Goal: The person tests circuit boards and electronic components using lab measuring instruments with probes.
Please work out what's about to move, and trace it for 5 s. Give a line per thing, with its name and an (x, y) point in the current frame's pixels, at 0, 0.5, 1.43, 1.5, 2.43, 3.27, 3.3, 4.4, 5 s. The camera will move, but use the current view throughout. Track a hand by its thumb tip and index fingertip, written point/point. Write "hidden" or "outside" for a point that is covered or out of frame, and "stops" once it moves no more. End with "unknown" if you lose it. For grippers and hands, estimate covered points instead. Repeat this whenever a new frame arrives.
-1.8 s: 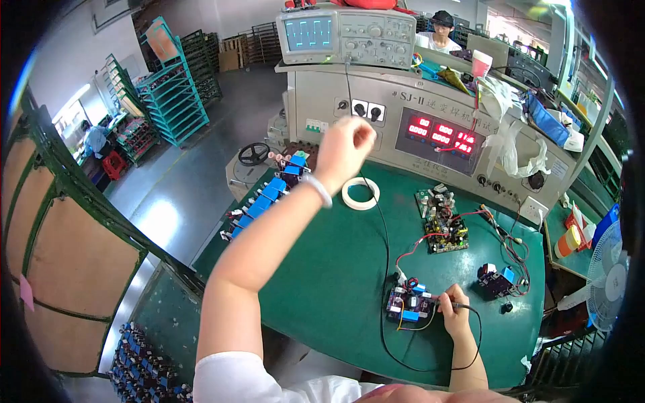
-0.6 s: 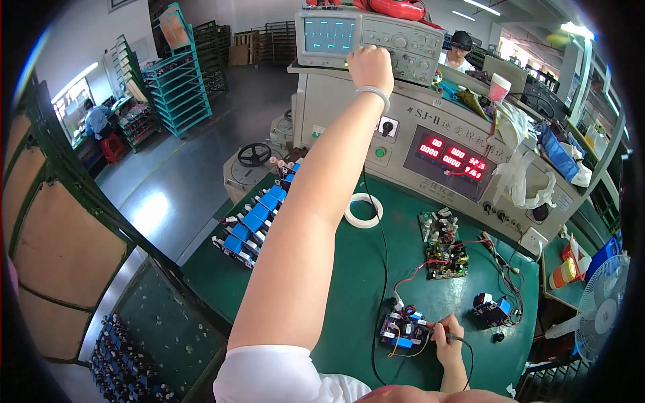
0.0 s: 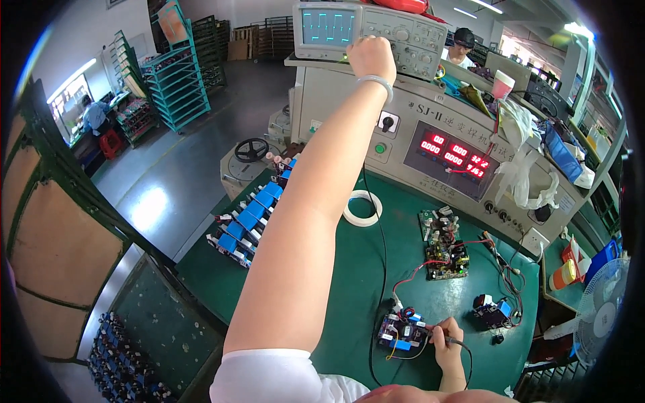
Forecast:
yellow ground lead with white clip: (395, 339) (395, 339) (395, 339) (395, 339) (392, 334) (389, 323) stops
left hand: (380, 51)/(381, 54) (385, 50)/(381, 52) (418, 254)/(424, 236) (404, 295)/(414, 280) (388, 339)/(392, 329) (384, 323)/(387, 320) stops

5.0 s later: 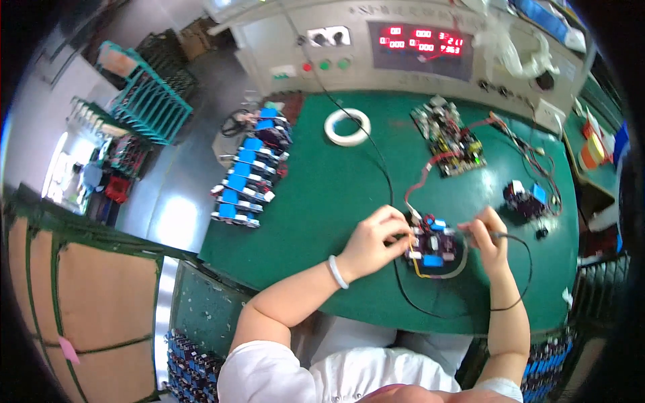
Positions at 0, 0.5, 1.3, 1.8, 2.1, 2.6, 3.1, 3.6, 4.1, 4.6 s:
purple circuit board with blue capacitors: (431, 245) (431, 245) (431, 245) (431, 245) (431, 245) (431, 245) (431, 245) (422, 245) (430, 253) (486, 228)
oscilloscope probe with black cable: (480, 233) (445, 245) (454, 234) (451, 237) (451, 236) (455, 236) (432, 231) (428, 234) (450, 287) (501, 252)
yellow ground lead with white clip: (411, 242) (403, 246) (411, 244) (414, 240) (415, 239) (413, 240) (409, 327) (409, 327) (403, 333) (440, 321)
red power lead with white connector: (411, 210) (411, 210) (411, 210) (411, 210) (411, 210) (411, 210) (411, 210) (406, 203) (387, 193) (393, 192)
left hand: (410, 241)/(410, 235) (405, 246)/(401, 244) (412, 245)/(406, 242) (414, 243)/(405, 242) (413, 242)/(406, 240) (414, 244)/(407, 241) (394, 206)/(394, 208) (410, 202)/(406, 192) (388, 197)/(391, 189) (389, 200)/(393, 195)
right hand: (474, 221)/(473, 232) (431, 246)/(437, 249) (439, 234)/(444, 241) (436, 236)/(442, 243) (435, 235)/(443, 242) (438, 237)/(446, 244) (431, 229)/(431, 208) (424, 236)/(415, 209) (432, 286)/(447, 247) (508, 255)/(499, 229)

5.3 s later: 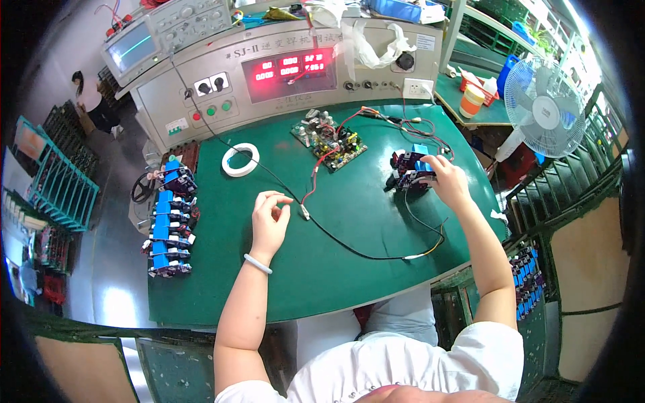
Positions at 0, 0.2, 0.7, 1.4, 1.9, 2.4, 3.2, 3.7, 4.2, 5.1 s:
purple circuit board with blue capacitors: (413, 176) (404, 170) (409, 172) (404, 196) (400, 176) (395, 176) (416, 194) (409, 191) (420, 195) (402, 168)
purple circuit board with blue capacitors: (168, 265) (168, 265) (168, 265) (179, 288) (297, 229) (349, 217) (339, 230) stops
oscilloscope probe with black cable: (418, 181) (409, 176) (412, 179) (416, 214) (398, 166) (394, 178) (447, 211) (466, 236) (422, 215) (403, 184)
yellow ground lead with white clip: (413, 257) (412, 253) (415, 256) (406, 261) (400, 255) (401, 257) (412, 268) (407, 282) (396, 283) (385, 273)
left hand: (287, 208)/(289, 204) (273, 206)/(276, 201) (186, 246)/(166, 237) (186, 303)/(177, 299) (309, 254)/(299, 242) (367, 238)/(360, 228) (391, 229)/(390, 204) (393, 191)/(404, 178) (404, 196)/(418, 184) (387, 171)/(385, 136)
right hand: (426, 182)/(424, 162) (416, 175)/(418, 153) (423, 176)/(427, 156) (414, 216)/(419, 200) (406, 171)/(413, 160) (398, 184)/(397, 150) (424, 211)/(436, 188) (443, 234)/(459, 207) (416, 216)/(423, 194) (404, 188)/(420, 170)

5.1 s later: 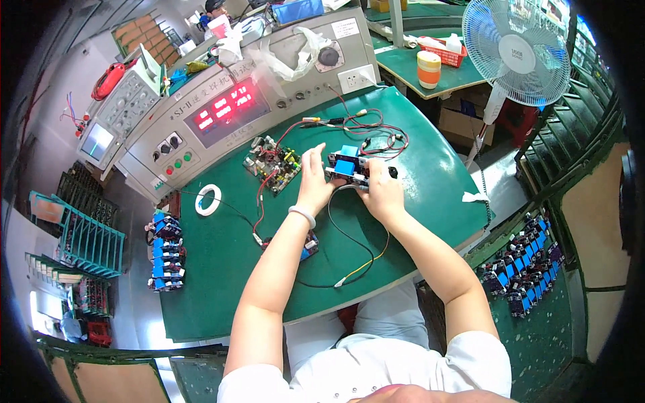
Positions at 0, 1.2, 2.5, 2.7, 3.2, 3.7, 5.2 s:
purple circuit board with blue capacitors: (348, 171) (365, 174) stops
purple circuit board with blue capacitors: (348, 156) (362, 163) (366, 157) stops
oscilloscope probe with black cable: (355, 186) (375, 184) (291, 258) (305, 235) (310, 221) (308, 226) (326, 222)
yellow ground lead with white clip: (341, 282) (362, 273) (308, 301) (308, 301) (308, 301) (308, 301) (271, 257)
red power lead with white connector: (257, 239) (257, 239) (259, 229) (260, 229) (268, 226) (267, 230) (254, 235)
left hand: (338, 176)/(322, 144) (362, 185)/(342, 155) (264, 232)/(264, 222) (266, 234)/(263, 225) (270, 231)/(268, 224) (271, 234)/(269, 228) (272, 262)/(271, 256)
right hand: (359, 190)/(370, 168) (374, 186)/(384, 153) (287, 254)/(276, 248) (292, 238)/(289, 229) (297, 235)/(292, 225) (292, 233)/(290, 225) (326, 192)/(323, 225)

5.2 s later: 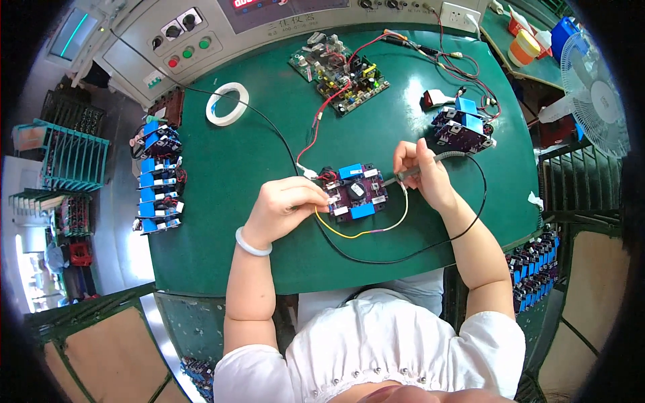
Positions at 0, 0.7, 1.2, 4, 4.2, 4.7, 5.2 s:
oscilloscope probe with black cable: (408, 173) (404, 172) (405, 173) (372, 184) (371, 184) (373, 184) (381, 178)
yellow ground lead with white clip: (324, 204) (331, 199) (342, 197) stops
left hand: (320, 208)/(325, 202) (327, 205)/(328, 197) (342, 207)/(338, 201) (336, 204)/(334, 197) stops
right hand: (423, 137)/(399, 173) (380, 176)/(391, 174) (387, 176)/(396, 175) (359, 190)/(359, 184) (359, 190)/(358, 183) (360, 190)/(359, 184) (367, 186)/(370, 185)

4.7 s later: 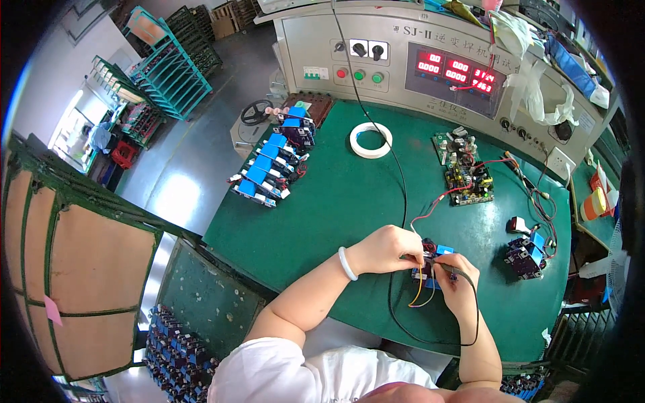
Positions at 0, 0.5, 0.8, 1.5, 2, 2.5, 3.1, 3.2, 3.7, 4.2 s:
purple circuit board with blue capacitors: (432, 264) (432, 264) (432, 264) (432, 264) (432, 264) (430, 262) (433, 263) (433, 263) (495, 277) (510, 273)
oscilloscope probe with black cable: (448, 268) (456, 267) (453, 265) (452, 263) (474, 257) (433, 257) (457, 287) (444, 293) (507, 300) (517, 286)
yellow ground lead with white clip: (419, 264) (419, 265) (416, 266) (422, 264) (427, 260) (407, 304) (407, 304) (407, 304) (462, 311) (492, 310)
left hand: (416, 270)/(417, 264) (413, 270)/(417, 264) (411, 268)/(417, 261) (415, 269)/(419, 262) (421, 268)/(423, 262) (412, 232)/(423, 226) (399, 217)/(420, 218) (407, 225)/(428, 225) (408, 229)/(418, 231) (404, 223)/(413, 225)
right hand: (436, 268)/(439, 263) (443, 267)/(446, 267) (438, 268)/(442, 267) (442, 263)/(444, 266) (458, 262)/(457, 264) (429, 250)/(431, 230) (438, 283)/(447, 263) (433, 296)/(441, 272) (498, 295)/(511, 280) (512, 289)/(528, 269)

